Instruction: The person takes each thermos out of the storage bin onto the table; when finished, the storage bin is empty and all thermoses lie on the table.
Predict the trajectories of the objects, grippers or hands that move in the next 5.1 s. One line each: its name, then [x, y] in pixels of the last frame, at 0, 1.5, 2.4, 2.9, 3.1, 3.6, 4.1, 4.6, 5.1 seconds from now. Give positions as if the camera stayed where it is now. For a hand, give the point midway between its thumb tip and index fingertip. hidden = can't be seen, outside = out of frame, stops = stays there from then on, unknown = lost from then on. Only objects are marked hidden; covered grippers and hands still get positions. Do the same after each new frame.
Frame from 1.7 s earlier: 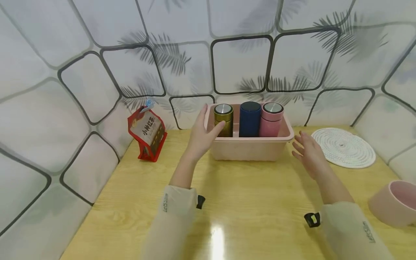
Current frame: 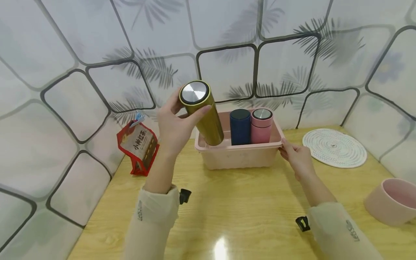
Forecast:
gold thermos: [205, 116] [213, 188] [214, 192] stops
dark blue thermos: [240, 130] [240, 130] [240, 130] [241, 132] [241, 131] [231, 128] [210, 108] [237, 118] [266, 164]
left hand: [202, 98] [204, 154] [233, 114] [241, 119] [243, 121] [232, 116] [202, 84] [232, 86] [273, 140]

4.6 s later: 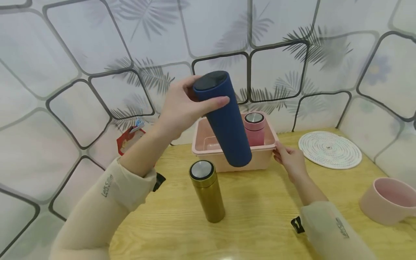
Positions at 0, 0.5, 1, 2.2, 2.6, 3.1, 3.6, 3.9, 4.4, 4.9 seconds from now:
dark blue thermos: [226, 121] [256, 165] [253, 184] [254, 188] stops
pink thermos: [255, 132] [255, 132] [255, 132] [255, 132] [255, 132] [255, 132] [255, 132] [259, 129] [258, 130] [256, 116]
left hand: [221, 92] [261, 141] [260, 162] [254, 148] [225, 104] [223, 110] [251, 120] [257, 122] [255, 123] [245, 99]

